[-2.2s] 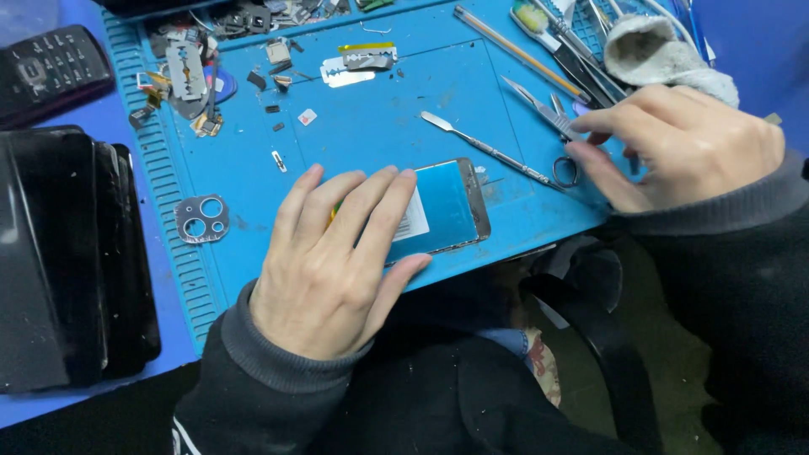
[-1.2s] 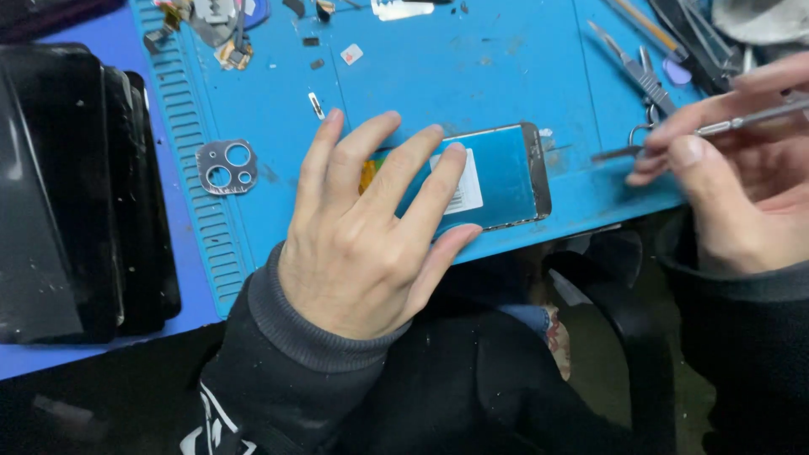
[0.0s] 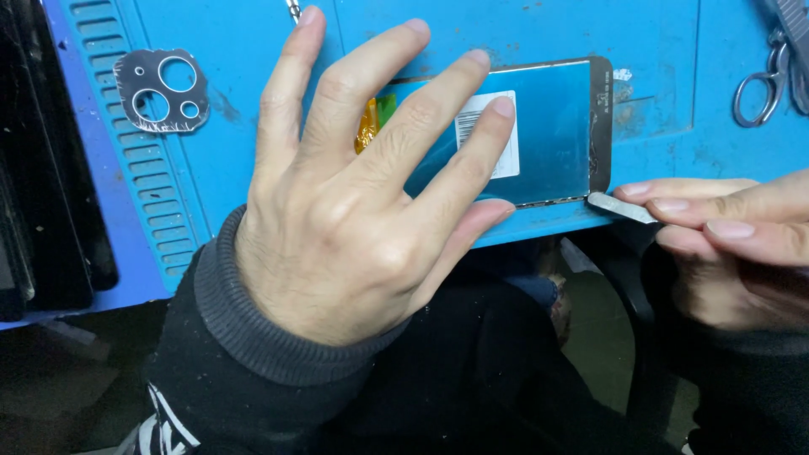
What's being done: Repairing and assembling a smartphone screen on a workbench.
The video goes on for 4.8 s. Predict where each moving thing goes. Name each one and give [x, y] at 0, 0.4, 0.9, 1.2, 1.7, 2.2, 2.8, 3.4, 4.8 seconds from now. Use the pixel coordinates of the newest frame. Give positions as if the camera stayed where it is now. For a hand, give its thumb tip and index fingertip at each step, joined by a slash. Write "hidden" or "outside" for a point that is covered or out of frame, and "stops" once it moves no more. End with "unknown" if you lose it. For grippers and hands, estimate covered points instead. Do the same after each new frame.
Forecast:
right hand: [733, 220]/[682, 220] [710, 206]/[702, 194] [725, 223]/[671, 223] [731, 221]/[673, 219] [730, 223]/[674, 223] [728, 227]/[672, 226] [719, 237]/[668, 237] [721, 237]/[668, 234] [689, 236]/[660, 224]

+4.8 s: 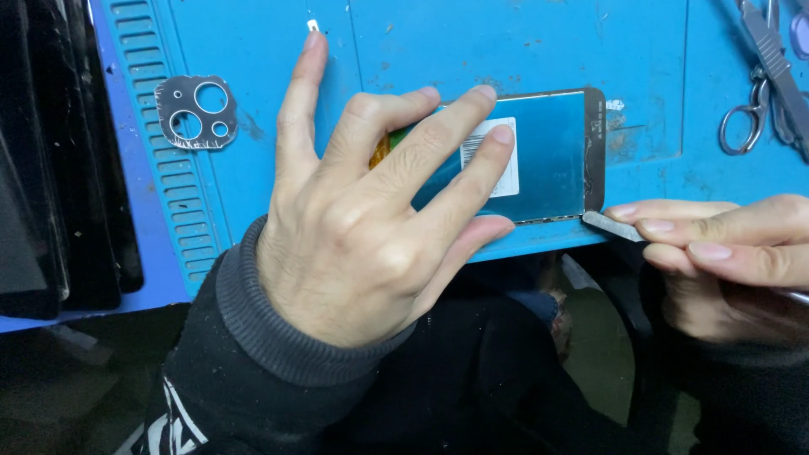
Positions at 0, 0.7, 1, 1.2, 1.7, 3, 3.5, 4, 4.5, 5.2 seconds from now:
double-ended metal spatula: [723, 267] [718, 273] [732, 265] [719, 265] [709, 281] [712, 283] outside [684, 96] stops
steel scalpel: [774, 63] [774, 63] [774, 63] [774, 63] [774, 63] [774, 63] [774, 63] [774, 63] outside [785, 233]
left hand: [502, 233]/[502, 143] [503, 237]/[504, 142] [504, 238]/[503, 145] [501, 238]/[504, 148] [498, 237]/[501, 149] [499, 237]/[500, 149] [504, 241]/[512, 148] [527, 281]/[550, 180] [544, 361]/[550, 279] [483, 223]/[489, 131]
right hand: [691, 249]/[663, 236] [698, 243]/[660, 235] [712, 257]/[663, 254] [679, 254]/[643, 251] [685, 260]/[650, 257] [650, 247]/[649, 239] outside/[794, 176] outside [796, 180]/outside [705, 231]/[661, 168]

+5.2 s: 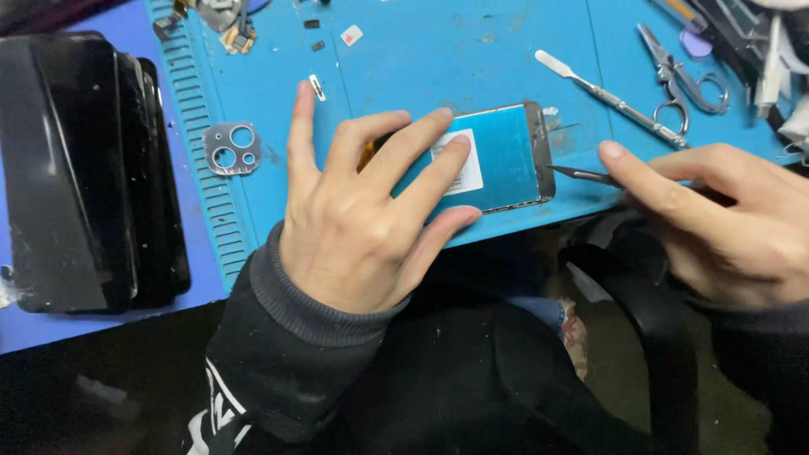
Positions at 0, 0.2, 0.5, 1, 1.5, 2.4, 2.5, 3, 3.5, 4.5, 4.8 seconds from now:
steel scalpel: [683, 190] [667, 204] [658, 202] [652, 200] [650, 201] [654, 205] [655, 208] [653, 209] [653, 208] [653, 215] [648, 212]
left hand: [468, 217]/[460, 147] [459, 207]/[449, 135] [461, 204]/[448, 132] [460, 203]/[451, 133] [458, 208]/[448, 136] [458, 209]/[447, 139] unknown
right hand: [663, 212]/[606, 163] [669, 231]/[606, 175] [654, 222]/[594, 176] [650, 222]/[590, 178] [647, 224]/[589, 180] [646, 231]/[592, 181] [649, 234]/[592, 182] [651, 237]/[589, 185] [651, 233]/[584, 180] [644, 230]/[575, 194] [633, 234]/[566, 193]

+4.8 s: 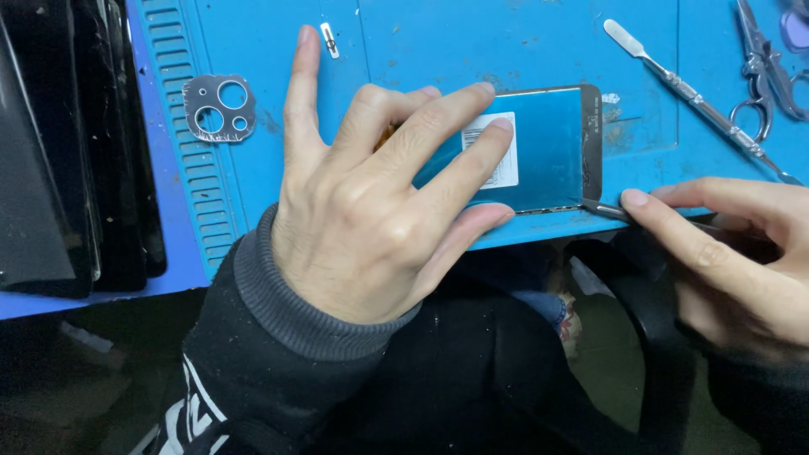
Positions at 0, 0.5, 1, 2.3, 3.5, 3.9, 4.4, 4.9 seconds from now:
steel scalpel: [718, 233] [713, 243] [712, 251] [726, 249] [699, 215] [693, 230] [748, 222] [717, 190]
blue protective film with barcode sticker: [489, 150] [489, 150] [489, 150] [489, 150] [488, 155] [477, 173] [484, 179] [493, 183]
left hand: [503, 219]/[504, 132] [498, 222]/[499, 131] [498, 219]/[495, 129] [497, 224]/[499, 128] [495, 221]/[506, 151] [568, 217]/[562, 206] [556, 231]/[550, 216] [534, 230]/[524, 233]
right hand: [693, 255]/[623, 203] [688, 253]/[623, 205] [681, 278]/[615, 219] [699, 250]/[644, 205] [697, 236]/[631, 178] [677, 248]/[620, 192] [700, 235]/[657, 188] [673, 208]/[657, 164]

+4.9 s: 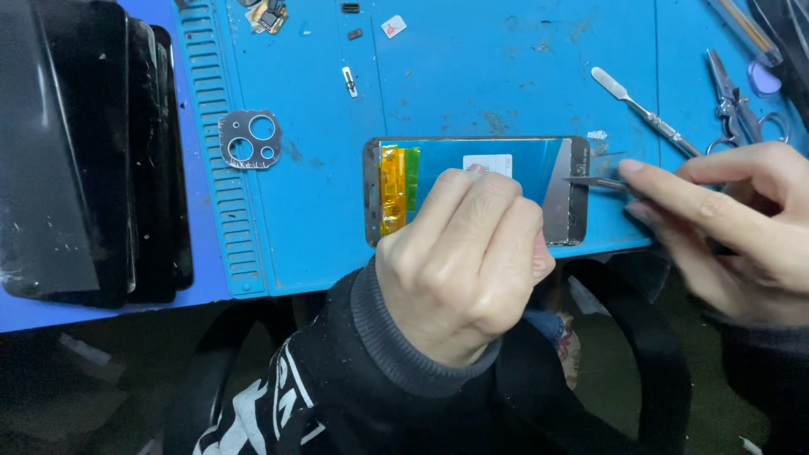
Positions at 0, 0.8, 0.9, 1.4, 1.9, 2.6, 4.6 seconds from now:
steel scalpel: [683, 193] [748, 120] stops
smartphone screen panel: [477, 192] [477, 192] [477, 192] [479, 196] [478, 183] [455, 226] [480, 188]
blue protective film with barcode sticker: [487, 186] [501, 201] [503, 204] [312, 214] [281, 215] [455, 214] [500, 175]
left hand: [523, 227]/[514, 229] [514, 228]/[510, 229] [519, 231]/[512, 233] [216, 255]/[184, 288] [200, 278]/[137, 263] [418, 301]/[406, 243] [425, 312]/[445, 279]
right hand: [648, 213]/[632, 173] [598, 229]/[639, 134] [566, 248]/[619, 131] [558, 248]/[620, 114] [551, 243]/[573, 148] [572, 253]/[603, 130] outside

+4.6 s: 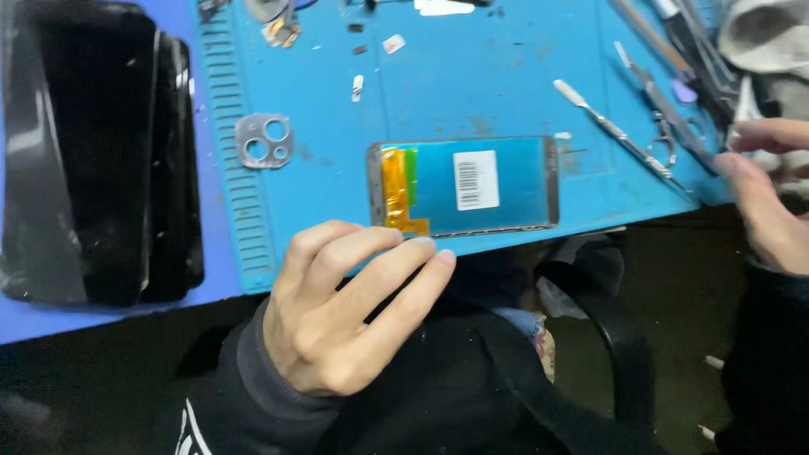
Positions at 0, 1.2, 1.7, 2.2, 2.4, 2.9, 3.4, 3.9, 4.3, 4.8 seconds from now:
steel scalpel: [666, 110] hidden hidden hidden [522, 240] [504, 227] [507, 229] [501, 233] [462, 245] [431, 248]
smartphone screen panel: [463, 187] [463, 187] [463, 187] [463, 187] [453, 179] stops
left hand: [418, 291]/[436, 256] [428, 328]/[405, 313] [417, 308]/[401, 297] [397, 256]/[402, 229] [405, 253]/[392, 200] [397, 231]/[392, 190] [378, 234]/[391, 204] [382, 234]/[394, 213] [423, 247]/[404, 202] [390, 246]/[389, 226]

